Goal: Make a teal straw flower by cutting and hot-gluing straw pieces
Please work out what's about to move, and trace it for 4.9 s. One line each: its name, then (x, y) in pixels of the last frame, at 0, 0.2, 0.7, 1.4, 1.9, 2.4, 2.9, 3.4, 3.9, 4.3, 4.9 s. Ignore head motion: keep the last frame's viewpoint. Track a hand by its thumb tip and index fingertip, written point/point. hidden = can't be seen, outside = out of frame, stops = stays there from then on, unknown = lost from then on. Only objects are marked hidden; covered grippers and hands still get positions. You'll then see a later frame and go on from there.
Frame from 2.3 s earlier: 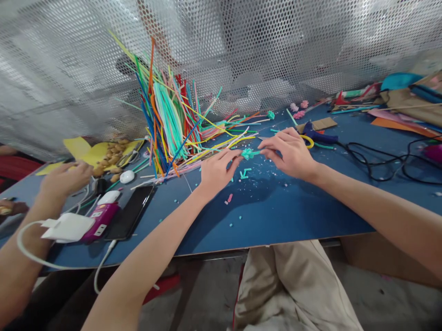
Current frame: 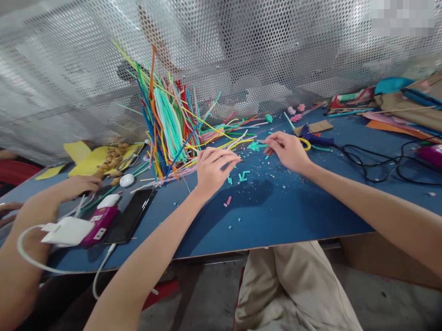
teal straw flower sprig: (256, 146) (257, 141) (259, 138) (258, 136) (256, 137) (253, 148) (253, 146) (254, 143) (252, 145) (252, 145) (258, 157)
left hand: (237, 162)/(238, 159) (239, 162)/(238, 161) (234, 158)/(236, 155) (236, 158)/(236, 157) (237, 159)/(233, 159) (237, 162)/(237, 149) (234, 160)/(239, 151) (241, 165)/(243, 160) stops
right hand: (267, 142)/(266, 145) (269, 138)/(266, 144) (271, 135)/(270, 141) (267, 142)/(265, 144) (267, 144)/(263, 145) (262, 148)/(260, 148) (265, 145)/(262, 145) (266, 143)/(261, 144) (265, 144)/(261, 145) (264, 144)/(261, 145) (265, 152)/(265, 150)

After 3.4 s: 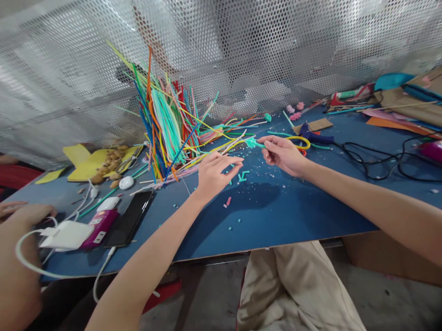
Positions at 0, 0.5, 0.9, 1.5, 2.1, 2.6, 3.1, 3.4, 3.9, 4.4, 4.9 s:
teal straw flower sprig: (252, 143) (251, 145) (251, 145) (257, 157) (257, 157) (257, 157) (258, 155) (258, 155) (260, 154) (263, 152) (261, 149)
left hand: (240, 166)/(241, 161) (240, 167)/(243, 162) (242, 169)/(243, 161) (241, 166)/(243, 161) (246, 177)/(246, 167) (240, 164)/(238, 163) (238, 163)/(238, 162) (237, 163)/(238, 162) (239, 164)/(239, 164) stops
right hand: (264, 143)/(260, 143) (264, 144)/(259, 145) (263, 144)/(260, 145) (264, 152)/(265, 150) (252, 177)/(251, 177) (278, 135)/(276, 137) (265, 157)/(265, 159) (266, 156)/(265, 159) (268, 157)/(267, 159) (271, 149)/(266, 148) (268, 152)/(266, 154)

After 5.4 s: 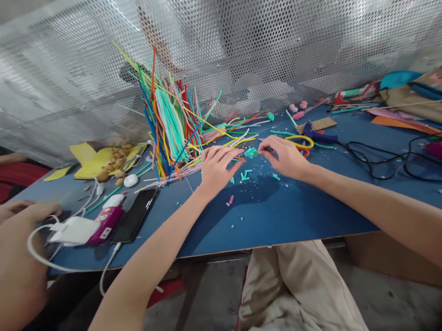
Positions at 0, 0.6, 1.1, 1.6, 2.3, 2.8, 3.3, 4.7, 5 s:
teal straw flower sprig: (251, 153) (250, 158) (250, 158) (245, 151) (241, 149) (242, 151) stops
blue hot glue gun: (320, 136) (320, 136) (320, 136) (320, 136) (320, 136) (320, 136) (317, 131) (284, 154) (282, 156)
left hand: (244, 161)/(242, 153) (242, 163)/(243, 160) (243, 164)/(243, 161) (237, 157)/(237, 156) stops
right hand: (263, 153)/(260, 155) (260, 156)/(259, 158) (258, 157)/(257, 159) (276, 136)/(274, 138) (275, 179)/(272, 179) unknown

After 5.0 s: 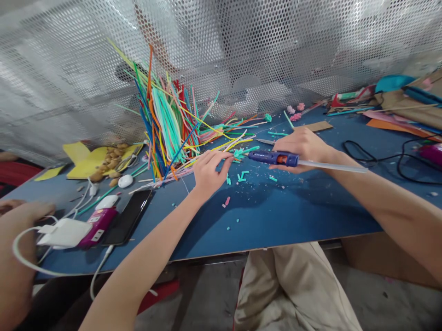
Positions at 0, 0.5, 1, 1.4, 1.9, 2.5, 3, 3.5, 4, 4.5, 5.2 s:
teal straw flower sprig: (240, 154) (241, 155) (241, 155) (241, 155) (239, 153) (238, 152) (239, 153) (241, 155) (242, 156) (242, 154) (248, 160)
blue hot glue gun: (276, 158) (276, 159) (276, 159) (277, 159) (279, 150) (297, 130) (314, 138) stops
short teal straw piece: (273, 178) (273, 178) (273, 178) (273, 178) (273, 178) (273, 178) (273, 178) (265, 171) (263, 160) (257, 153) (256, 159)
left hand: (232, 159)/(231, 158) (232, 160)/(232, 159) (232, 161)/(233, 160) (232, 160)/(232, 159) (228, 158)/(229, 158) (228, 159)/(229, 157) (228, 159)/(229, 158) (231, 160)/(231, 159) (232, 160)/(232, 159) (234, 161)/(234, 157) (237, 164)/(241, 158)
right hand: (273, 171)/(279, 160) (273, 174)/(279, 162) (273, 172)/(282, 162) (273, 173)/(285, 162) (272, 161)/(284, 154) (295, 143)/(293, 133) (273, 180)/(275, 176) (275, 172)/(274, 172) (272, 161)/(269, 160) (266, 154)/(261, 155) (266, 160)/(267, 164)

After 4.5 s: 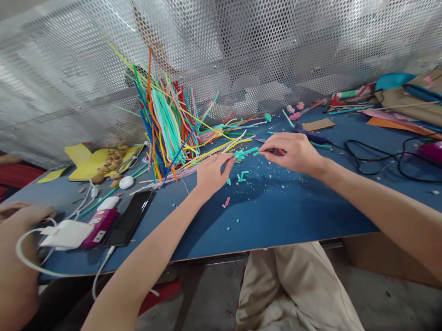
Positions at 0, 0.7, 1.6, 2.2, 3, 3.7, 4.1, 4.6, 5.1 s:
teal straw flower sprig: (242, 154) (247, 160) stops
left hand: (233, 161)/(233, 157) (237, 165)/(241, 158) (239, 166)/(240, 162) stops
right hand: (265, 154)/(260, 155) (266, 160)/(266, 164) (262, 163)/(263, 165) (261, 161)/(259, 163) (258, 160)/(256, 160) stops

